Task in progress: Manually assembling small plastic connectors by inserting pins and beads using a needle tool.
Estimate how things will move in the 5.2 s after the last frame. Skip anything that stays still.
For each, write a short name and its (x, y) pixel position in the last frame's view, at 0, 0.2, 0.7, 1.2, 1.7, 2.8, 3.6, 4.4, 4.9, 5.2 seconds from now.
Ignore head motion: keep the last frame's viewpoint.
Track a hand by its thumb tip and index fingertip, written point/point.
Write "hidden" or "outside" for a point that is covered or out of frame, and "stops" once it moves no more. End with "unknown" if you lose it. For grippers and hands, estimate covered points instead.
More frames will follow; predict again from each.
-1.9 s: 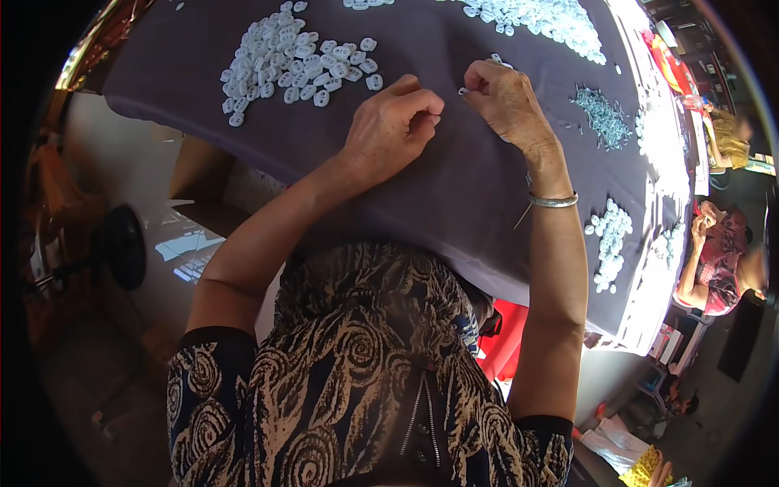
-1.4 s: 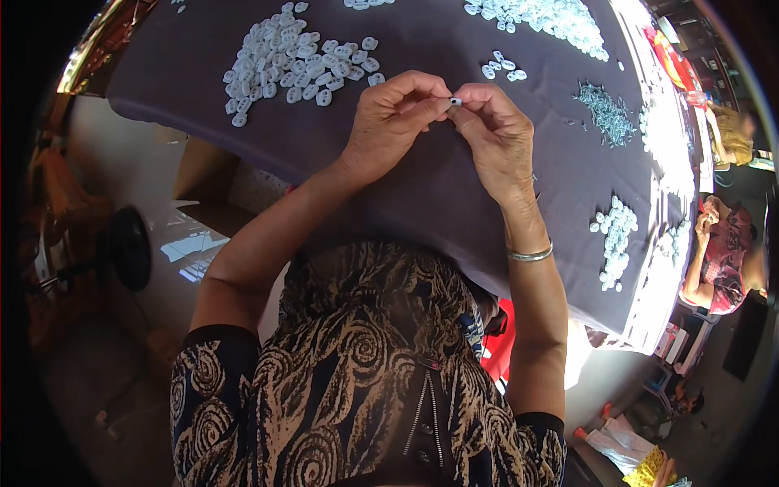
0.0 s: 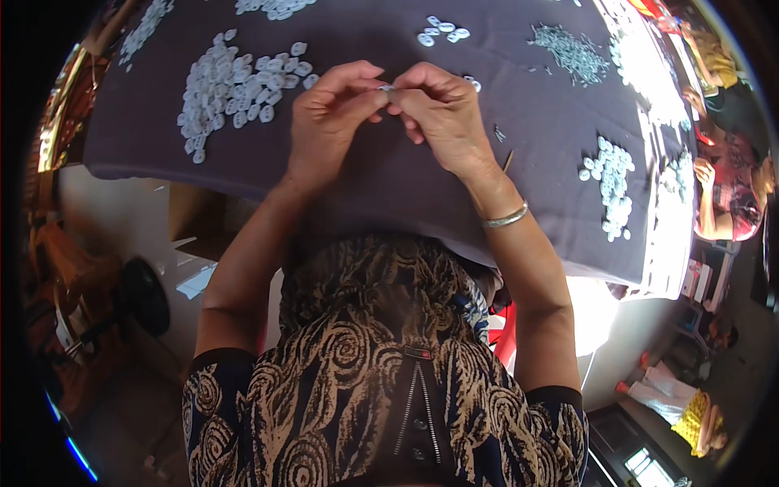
small white plastic connector: (386, 89) (390, 93) (408, 106) (410, 108) (422, 107) (422, 108) (418, 110) (417, 108) stops
left hand: (382, 96)/(379, 69) (381, 95)/(379, 68) (399, 106)/(401, 88) (403, 107)/(402, 91) (414, 111)/(411, 87) (413, 110)/(407, 83) (411, 109)/(404, 80) (408, 108)/(402, 82) stops
right hand: (396, 91)/(393, 97) (404, 95)/(401, 102) (510, 131)/(513, 129) (511, 100)/(511, 100) (430, 86)/(427, 84) (429, 96)/(423, 94) (425, 97)/(420, 98) (421, 94)/(416, 95) (423, 94)/(417, 93) (514, 60)/(508, 54)

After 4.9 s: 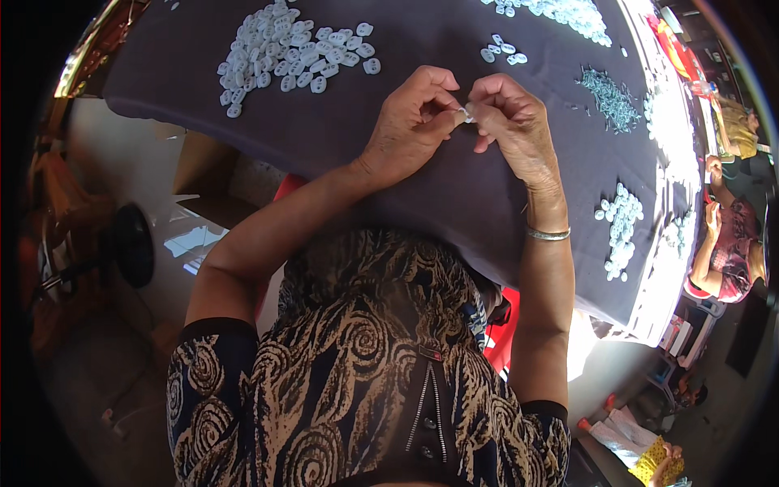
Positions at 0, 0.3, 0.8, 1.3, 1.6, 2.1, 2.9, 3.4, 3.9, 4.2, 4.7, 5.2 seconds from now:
white oval plastic cap: (511, 105) (511, 105) (511, 105) (511, 105) (511, 105) (511, 105) (511, 105) (511, 105) (511, 105) (511, 105) (511, 105) (483, 116)
right hand: (476, 105)/(470, 103) (565, 96)/(560, 89) (538, 158)/(541, 158) (542, 157)/(543, 156) (547, 152)/(549, 152) (538, 155)/(544, 158) (558, 128)/(558, 125) (514, 110)/(520, 107) (511, 126)/(516, 118) (505, 121)/(511, 112) (495, 110)/(497, 101) (486, 122)/(487, 113)

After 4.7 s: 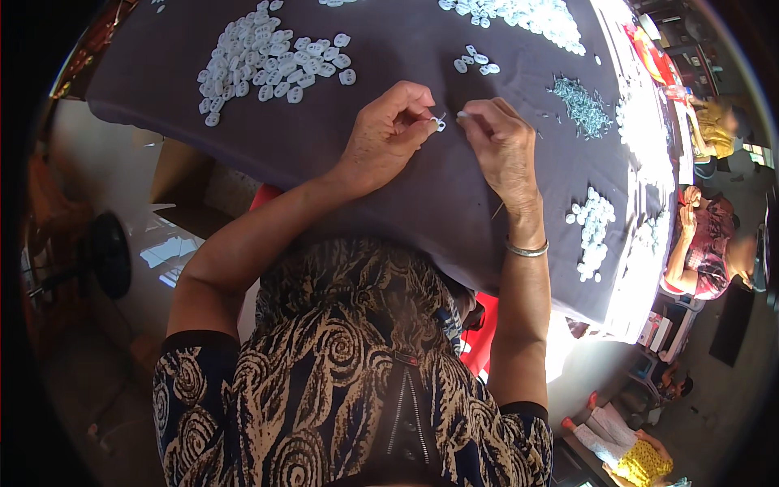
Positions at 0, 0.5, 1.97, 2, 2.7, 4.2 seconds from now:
white oval plastic cap: (463, 114) (455, 126) (453, 99) (451, 98) (445, 105) (441, 118)
right hand: (466, 120)/(468, 111) (457, 131)/(458, 122) (458, 99)/(457, 99) (455, 97)/(454, 96) (451, 100)/(447, 95) (441, 126)/(441, 110)

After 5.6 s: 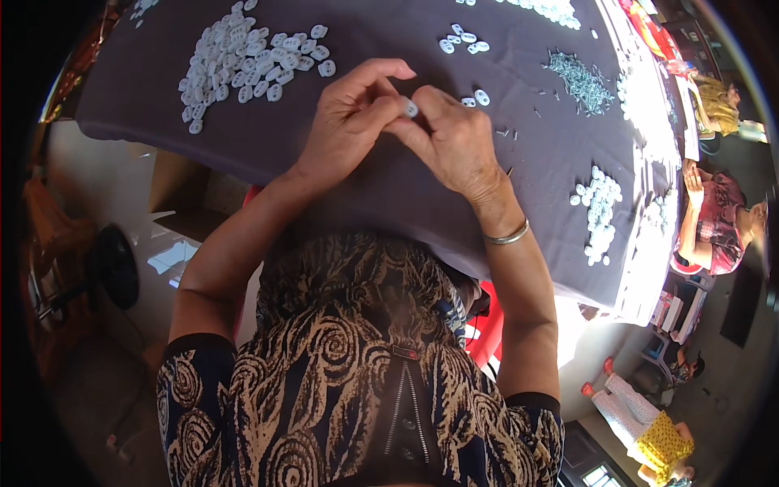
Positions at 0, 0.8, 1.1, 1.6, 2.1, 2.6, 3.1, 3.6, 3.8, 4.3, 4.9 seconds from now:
small white plastic connector: hidden (464, 101) (464, 101) (426, 93) (423, 104) (424, 114) (425, 98) (411, 94) (409, 93) (428, 112) (438, 117)
left hand: (397, 99)/(414, 75) (381, 79)/(389, 69) (411, 108)/(419, 101) (416, 102)/(421, 71) (414, 103)/(420, 75) (420, 112)/(427, 74) (416, 104)/(416, 65) (401, 99)/(404, 68) (400, 96)/(401, 64) (419, 111)/(419, 83) (428, 118)/(429, 90)
right hand: (399, 118)/(419, 115) (477, 102)/(475, 94) (474, 101)/(478, 100) (436, 98)/(436, 96) (433, 106)/(435, 105) (439, 117)/(434, 116) (433, 106)/(433, 108) (416, 103)/(421, 105) (419, 103)/(421, 105) (544, 114)/(549, 113) (480, 99)/(474, 97)

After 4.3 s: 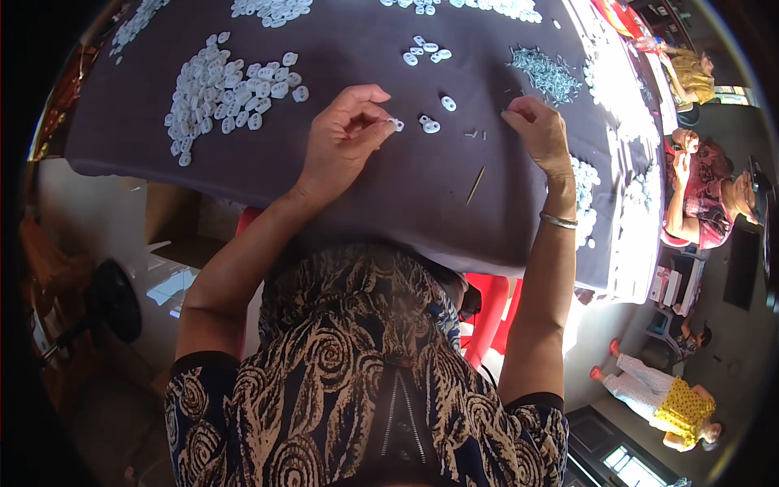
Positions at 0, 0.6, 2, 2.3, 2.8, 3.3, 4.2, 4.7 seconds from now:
right hand: (512, 110)/(517, 108) (446, 105)/(440, 104) (414, 108)/(409, 110) (409, 108)/(405, 113) (408, 110)/(404, 114) (417, 107)/(406, 111) (455, 99)/(462, 93) (462, 94)/(462, 88)

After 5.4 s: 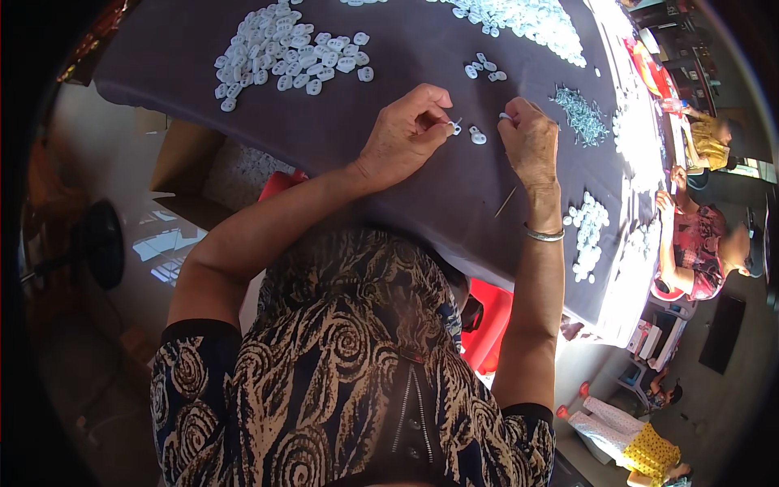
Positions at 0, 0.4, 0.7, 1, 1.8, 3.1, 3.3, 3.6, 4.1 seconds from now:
white oval plastic cap: (505, 117) (469, 110) (463, 114) (462, 116) (454, 121) (451, 140) (448, 140) (444, 141) hidden
right hand: (511, 117)/(511, 109) (477, 109)/(472, 101) (471, 112)/(466, 105) (470, 113)/(465, 107) (452, 136)/(455, 120) (432, 143)/(453, 131) (428, 145)/(453, 139) stops

